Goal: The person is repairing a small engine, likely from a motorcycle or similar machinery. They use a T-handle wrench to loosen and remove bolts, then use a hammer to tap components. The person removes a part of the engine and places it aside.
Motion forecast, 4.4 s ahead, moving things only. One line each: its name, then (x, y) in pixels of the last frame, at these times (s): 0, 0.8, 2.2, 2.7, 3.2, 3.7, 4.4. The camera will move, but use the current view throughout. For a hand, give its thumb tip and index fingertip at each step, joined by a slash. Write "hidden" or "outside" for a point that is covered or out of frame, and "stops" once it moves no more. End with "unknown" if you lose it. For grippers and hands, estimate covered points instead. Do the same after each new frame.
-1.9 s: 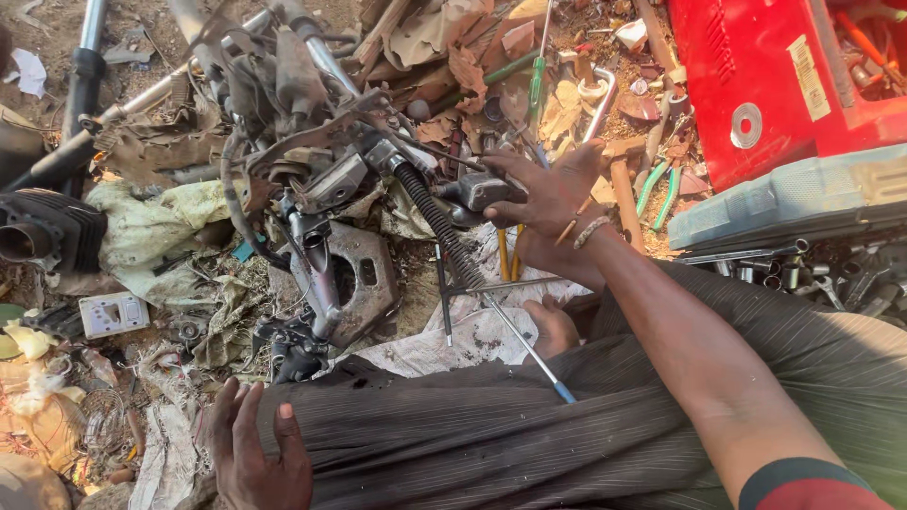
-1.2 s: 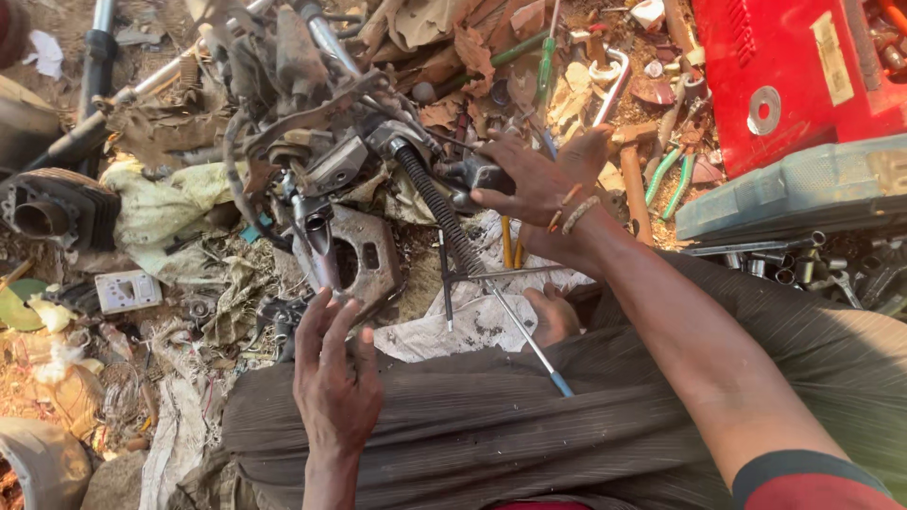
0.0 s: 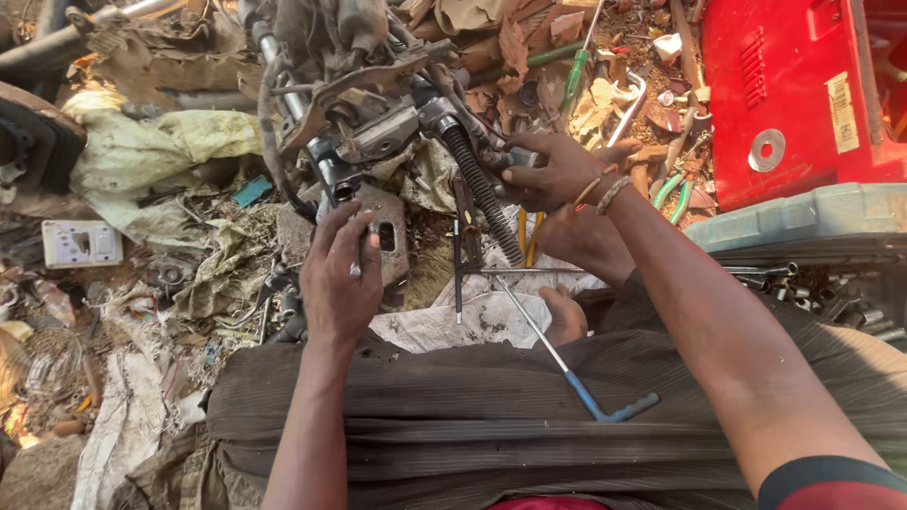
dark metal brake master cylinder: (519, 160) (516, 163) hidden (497, 154) (491, 157) (499, 151) (510, 158)
left hand: (374, 243)/(370, 222) (483, 235)/(490, 227) outside (279, 270)/(260, 244) (329, 248)/(322, 233) (359, 239)/(354, 227) (359, 243)/(352, 224)
right hand: (509, 176)/(506, 146) (512, 174)/(507, 142) (481, 156)/(480, 121) (498, 168)/(508, 132) (502, 167)/(499, 136) (491, 178)/(519, 138) (514, 191)/(525, 145)

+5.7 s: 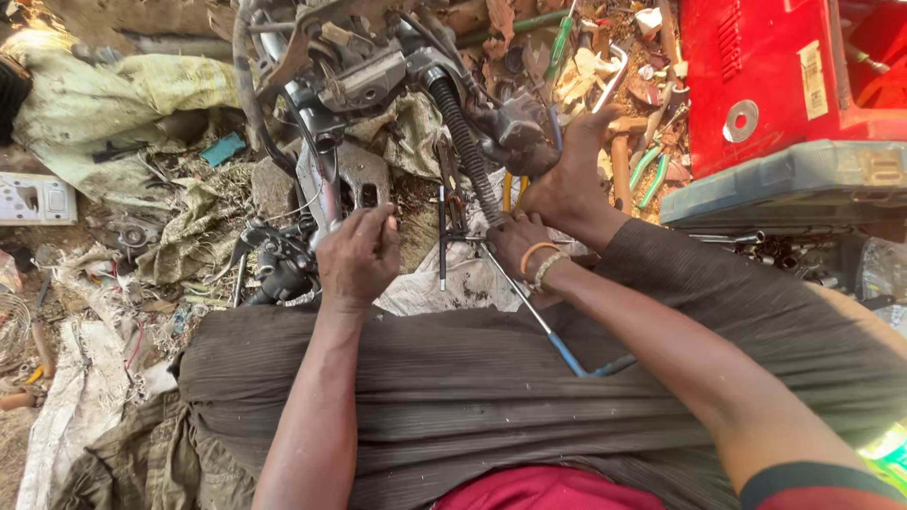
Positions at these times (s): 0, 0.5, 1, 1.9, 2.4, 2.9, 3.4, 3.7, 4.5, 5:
dark metal brake master cylinder: (516, 125) (516, 125) (525, 95) (531, 106) (518, 114) stops
black T-handle socket wrench: (485, 239) (531, 318) (582, 287) (547, 272) (521, 286) (506, 310) stops
rusty hammer: (621, 163) (621, 163) (621, 163) (621, 163) (621, 163) (621, 163) (622, 145) (619, 145) (770, 18) outside
flat steel chisel: (452, 191) (452, 191) (452, 191) (452, 191) (452, 191) (453, 174) (426, 235) (447, 253) (577, 192) (600, 179)
left hand: (389, 218)/(388, 206) (376, 182)/(373, 172) (538, 125)/(524, 103) (543, 133)/(527, 86) (444, 161)/(442, 172) (466, 213)/(449, 213) (450, 238)/(441, 218) (463, 240)/(465, 215) (602, 215)/(600, 211) (598, 152)/(606, 97)
right hand: (506, 250)/(498, 241) (557, 302)/(540, 294) (609, 295)/(597, 277) (594, 289)/(563, 254) (556, 292)/(547, 286) (613, 214)/(612, 202) (606, 184)/(629, 161) (605, 176)/(630, 162) (732, 43)/(724, 34) (855, 269)/(791, 247)

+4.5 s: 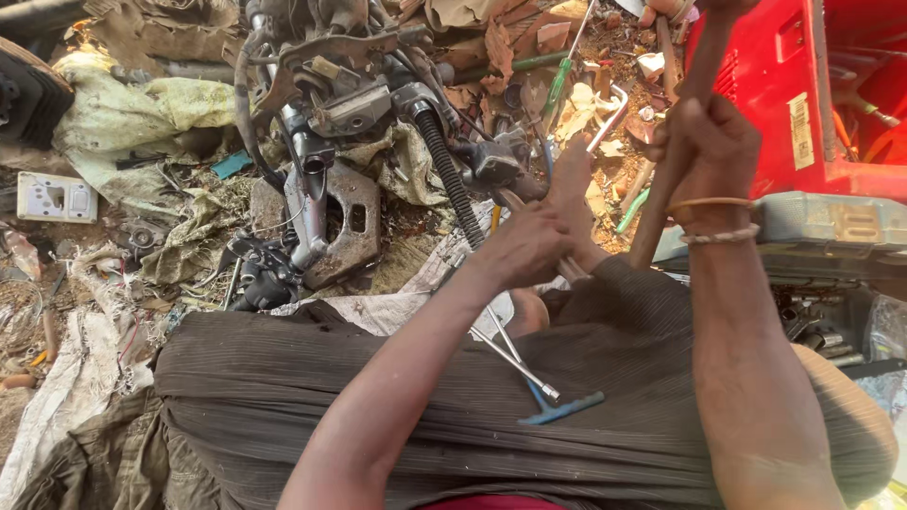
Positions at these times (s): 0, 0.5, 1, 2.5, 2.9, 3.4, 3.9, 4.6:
dark metal brake master cylinder: (492, 160) (492, 160) (492, 160) (492, 160) (480, 163) (476, 165) (482, 174) (494, 135)
rusty hammer: (697, 92) (798, 324) (769, 359) (609, 222) (506, 193) stops
flat steel chisel: (546, 241) (573, 229) (572, 222) (402, 260) hidden hidden hidden (418, 269)
left hand: (568, 265)/(567, 261) (570, 203)/(575, 152) (580, 214)/(568, 188) (417, 255)/(405, 270) (419, 250)/(419, 253) (420, 244)/(424, 235) (455, 218)/(463, 200) (453, 179)/(460, 176)
right hand: (684, 108)/(679, 99) (780, 341)/(728, 312) (755, 383)/(673, 356) (611, 244)/(621, 237) (491, 188)/(459, 130) (487, 191)/(462, 140) (479, 197)/(491, 153) (479, 146)/(493, 121)

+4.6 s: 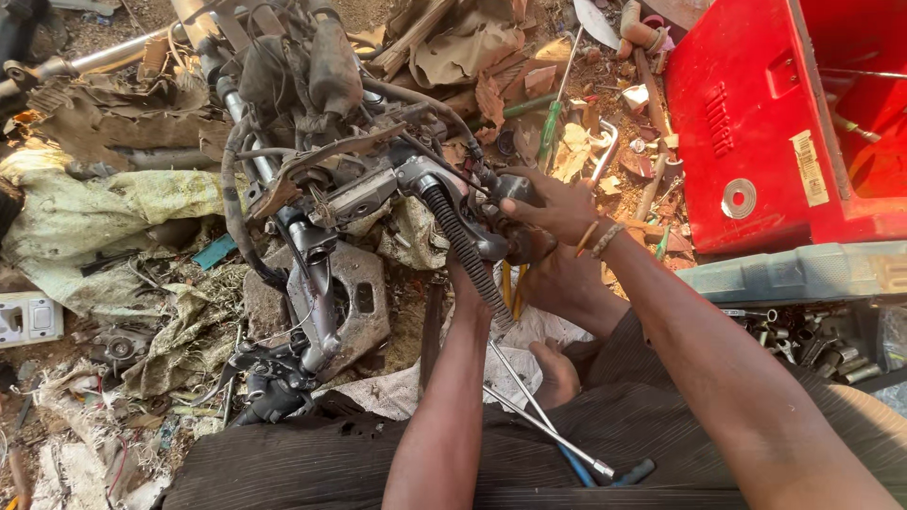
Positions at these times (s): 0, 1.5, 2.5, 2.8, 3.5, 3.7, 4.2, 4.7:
dark metal brake master cylinder: (513, 191) (535, 175) (535, 175) (535, 175) (535, 175) (535, 175) (533, 148) (535, 145)
blue-handled metal snips: (549, 201) (549, 201) (544, 175) (552, 202) (647, 191) (703, 283) (618, 263) (560, 228)
left hand: (466, 232)/(473, 227) (421, 321)/(416, 312) (468, 396)/(471, 373) (467, 393)/(469, 371) (534, 397)/(529, 394) (530, 207)/(526, 206) (528, 160)/(505, 150) (509, 155)/(509, 148)
right hand: (502, 207)/(507, 173) (571, 275)/(582, 261) (542, 179)/(544, 171) (544, 201)/(549, 190) (643, 223)/(614, 207) (719, 325)/(644, 266) (638, 327)/(636, 252) (593, 248)/(577, 213)

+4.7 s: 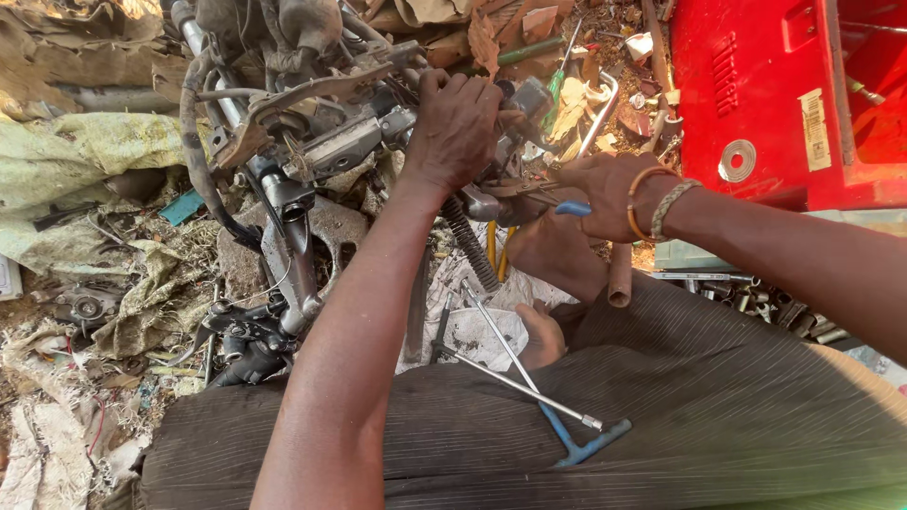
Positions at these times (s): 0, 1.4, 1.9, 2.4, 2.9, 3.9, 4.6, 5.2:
dark metal brake master cylinder: (522, 102) (427, 233) (401, 207) (405, 271) (342, 277) (397, 250) (400, 258) (404, 251)
blue-handled metal snips: (546, 197) (556, 300) (534, 317) (473, 316) (442, 305) (459, 321) (452, 312) (452, 312)
left hand: (493, 113)/(492, 105) (402, 261)/(388, 215) (431, 211)/(395, 201) (385, 256)/(375, 235) (295, 248)/(371, 251) (438, 270)/(361, 246) (421, 249)/(385, 243) (420, 244)/(382, 227)
right hand: (580, 219)/(565, 180) (590, 372)/(547, 327) (578, 375)/(532, 343) (524, 396)/(480, 354) (459, 379)/(438, 352) (495, 501)/(491, 458) (646, 429)/(637, 402) (812, 362)/(836, 366)

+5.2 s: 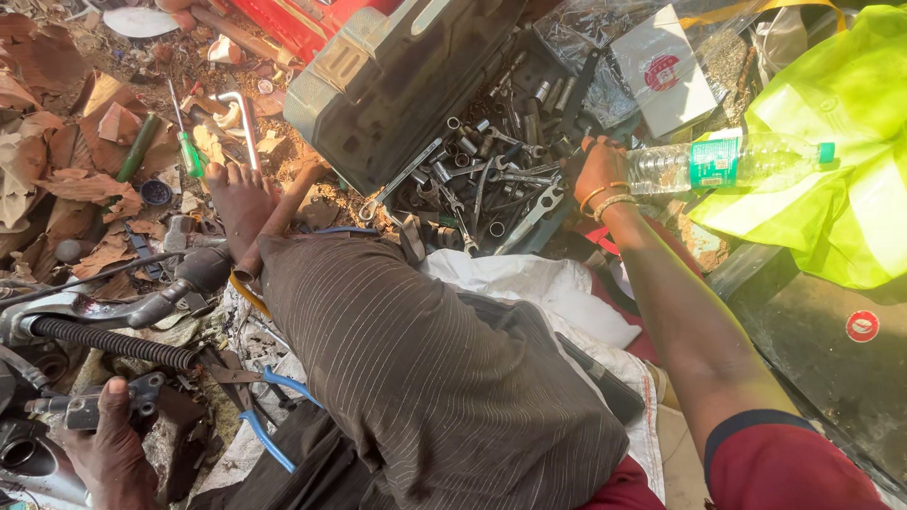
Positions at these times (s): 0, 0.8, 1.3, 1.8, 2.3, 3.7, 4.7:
dark metal brake master cylinder: (106, 407) (117, 393) (105, 391) (118, 397) (122, 400) (154, 371) (125, 387)
small silver open-end spanner: hidden hidden hidden hidden hidden (96, 380) (60, 404)
left hand: (118, 390)/(99, 397) (121, 375)/(115, 373) (110, 372)/(104, 374) (122, 381)/(113, 385) (159, 382)/(112, 401) (182, 365)/(136, 381) (160, 386)/(109, 400)
right hand: (565, 162)/(582, 149) (514, 119)/(516, 111) (450, 219)/(453, 198) (504, 173)/(487, 154) (394, 176)/(388, 153) (118, 385)/(116, 367) (54, 418)/(101, 383)

